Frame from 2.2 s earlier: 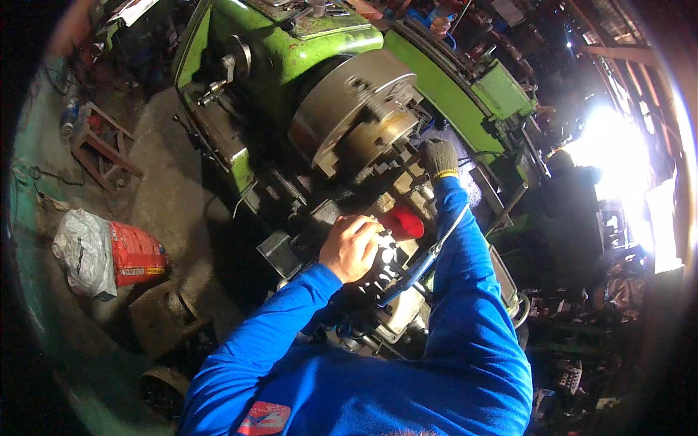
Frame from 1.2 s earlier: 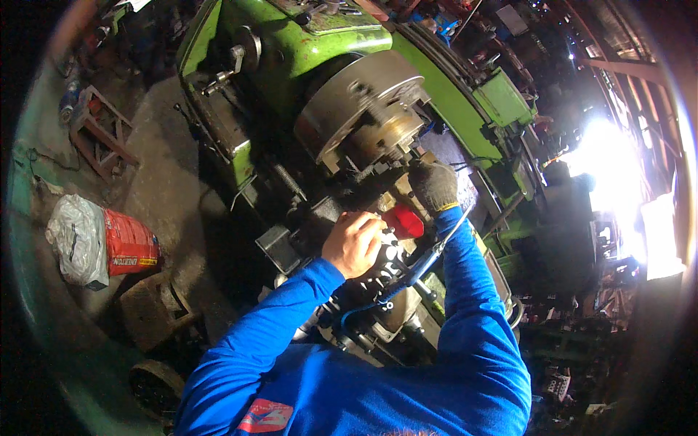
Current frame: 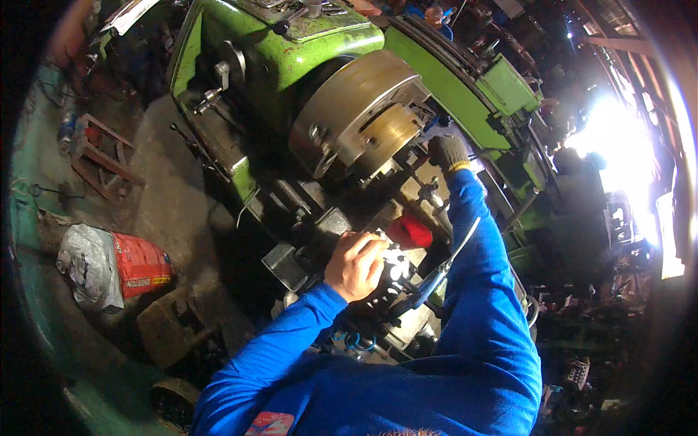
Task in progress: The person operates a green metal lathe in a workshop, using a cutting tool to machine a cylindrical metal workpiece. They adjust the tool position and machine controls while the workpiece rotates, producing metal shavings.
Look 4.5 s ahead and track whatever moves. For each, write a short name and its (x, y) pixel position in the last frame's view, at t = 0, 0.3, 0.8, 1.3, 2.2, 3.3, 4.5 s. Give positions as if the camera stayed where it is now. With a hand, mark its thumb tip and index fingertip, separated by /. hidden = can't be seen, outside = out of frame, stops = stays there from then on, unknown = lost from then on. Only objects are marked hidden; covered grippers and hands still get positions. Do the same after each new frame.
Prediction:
small oil brush: (421, 152) (419, 153) (410, 163) (410, 168) (417, 147) (406, 173) (418, 171)
thin metal lathe control lever with knob: (242, 209) (242, 209) (242, 209) (242, 209) (242, 209) (248, 207) (251, 194)
left hand: (380, 259)/(385, 247) (379, 256)/(386, 246) (380, 255)/(387, 246) (380, 256)/(387, 248) (377, 255)/(383, 249) (242, 220)/(241, 232) (242, 184)/(247, 197)
right hand: (430, 153)/(433, 150) (428, 157)/(427, 156) (418, 172)/(420, 169) (423, 173)/(424, 172) (422, 154)/(424, 152) (398, 207)/(399, 199) (427, 174)/(426, 174)

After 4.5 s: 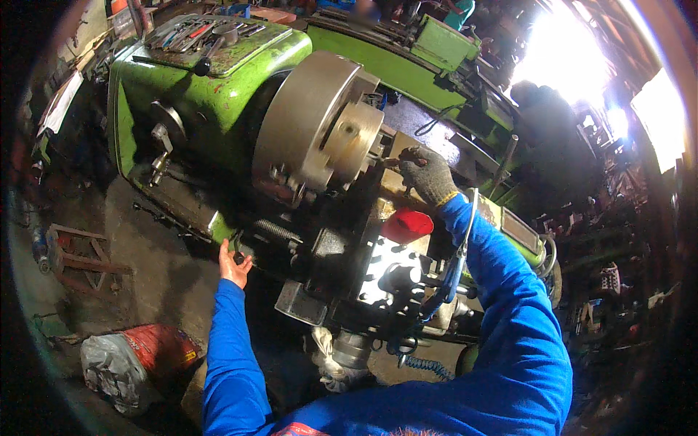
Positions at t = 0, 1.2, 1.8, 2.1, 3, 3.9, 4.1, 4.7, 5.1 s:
small oil brush: (394, 162) (389, 151) (382, 149) (388, 151) (426, 207) hidden hidden hidden hidden
left hand: (224, 239)/(234, 248) (221, 287)/(223, 290) (214, 398)/(220, 396) (225, 385)/(225, 386) (238, 403)/(239, 402) (231, 390)/(236, 388) (241, 412)/(244, 408) (253, 410)/(247, 405) (247, 401)/(243, 399)
right hand: (404, 162)/(402, 162) (401, 145)/(403, 148) (392, 139)/(392, 135) (399, 146)/(395, 142) (433, 212)/(437, 204) unknown

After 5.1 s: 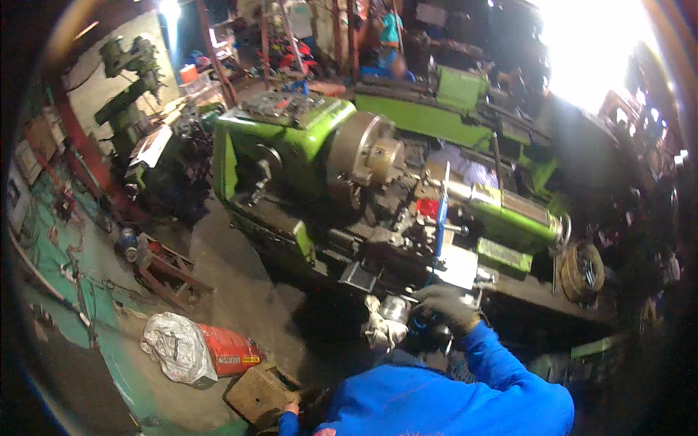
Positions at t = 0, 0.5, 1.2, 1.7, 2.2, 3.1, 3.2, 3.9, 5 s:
left hand: (298, 394)/(295, 395) (291, 347)/(288, 348) (290, 348)/(289, 352) (282, 339)/(281, 345) (279, 362)/(276, 359) (300, 371)/(298, 374) (300, 375)/(298, 378) (306, 365)/(302, 367) (305, 353)/(304, 359)
right hand: (422, 309)/(418, 304) (479, 224)/(487, 215) (457, 216)/(458, 216) (461, 217)/(464, 220) (459, 214)/(462, 220) (446, 224)/(444, 220) (447, 224)/(444, 220) (455, 218)/(455, 215) (467, 390)/(469, 388)

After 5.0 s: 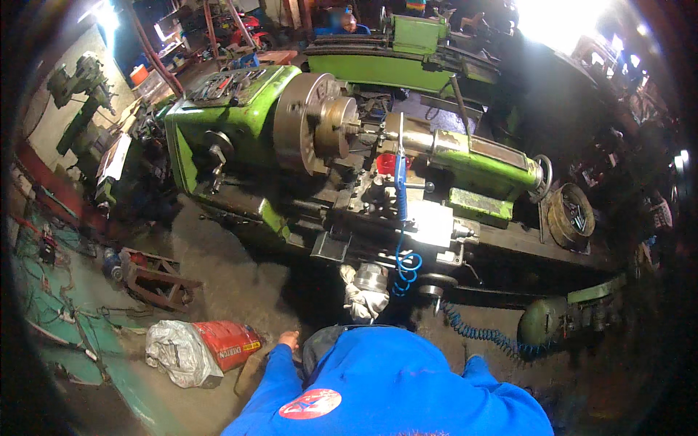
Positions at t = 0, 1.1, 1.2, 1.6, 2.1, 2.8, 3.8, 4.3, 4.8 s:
left hand: (297, 331)/(298, 336) (307, 344)/(304, 347) (306, 333)/(305, 339) (307, 311)/(305, 316) (309, 309)/(307, 316) (311, 319)/(309, 325) (307, 295)/(305, 302) (279, 232)/(281, 238) (284, 239)/(275, 234)
right hand: (464, 347)/(466, 345) (452, 339)/(456, 338) (449, 340)/(450, 343) (445, 339)/(446, 344) (438, 364)/(441, 366) (446, 342)/(447, 342) (441, 365)/(445, 365) (461, 350)/(468, 348) (462, 355)/(469, 353)

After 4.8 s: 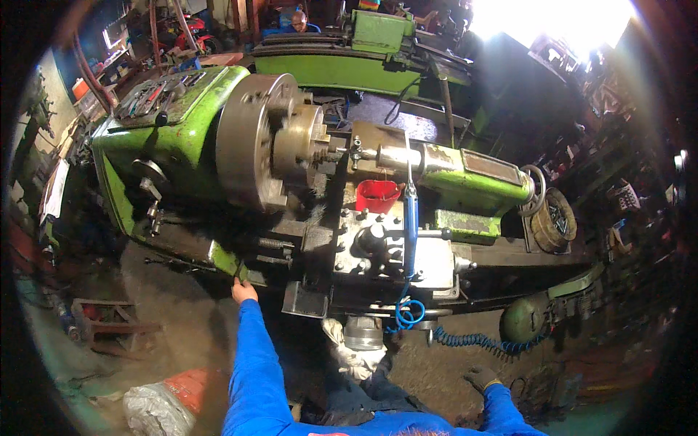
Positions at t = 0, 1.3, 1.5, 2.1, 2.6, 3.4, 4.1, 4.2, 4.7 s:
small oil brush: hidden (381, 195) (373, 195) (391, 182) (396, 192) (411, 169) (348, 153) stops
thin metal lathe control lever with knob: (239, 270) (248, 289) stops
left hand: (246, 280)/(235, 275) (281, 419)/(282, 420) (311, 426)/(310, 429) (326, 427)/(327, 428) (323, 423)/(322, 424) (324, 430)/(323, 432) outside outside outside/(329, 435)
right hand: (466, 378)/(470, 373) (394, 190)/(386, 187) (386, 192)/(379, 192) (402, 183)/(393, 168) (407, 192)/(404, 179) (422, 161)/(421, 168) (357, 132)/(355, 127) (354, 132)/(353, 127) (352, 134)/(349, 127)

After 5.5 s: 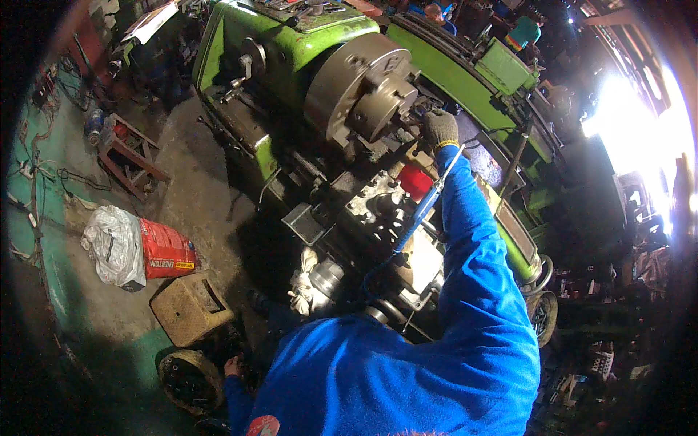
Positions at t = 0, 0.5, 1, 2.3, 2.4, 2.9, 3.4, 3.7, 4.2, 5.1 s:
left hand: (235, 352)/(238, 354) (239, 359)/(240, 361) (248, 366)/(242, 362) (243, 359)/(242, 360) (242, 359)/(243, 360) (253, 368)/(252, 370) (240, 359)/(244, 362) (243, 364)/(244, 366) (245, 360)/(247, 362) (247, 360)/(247, 362)

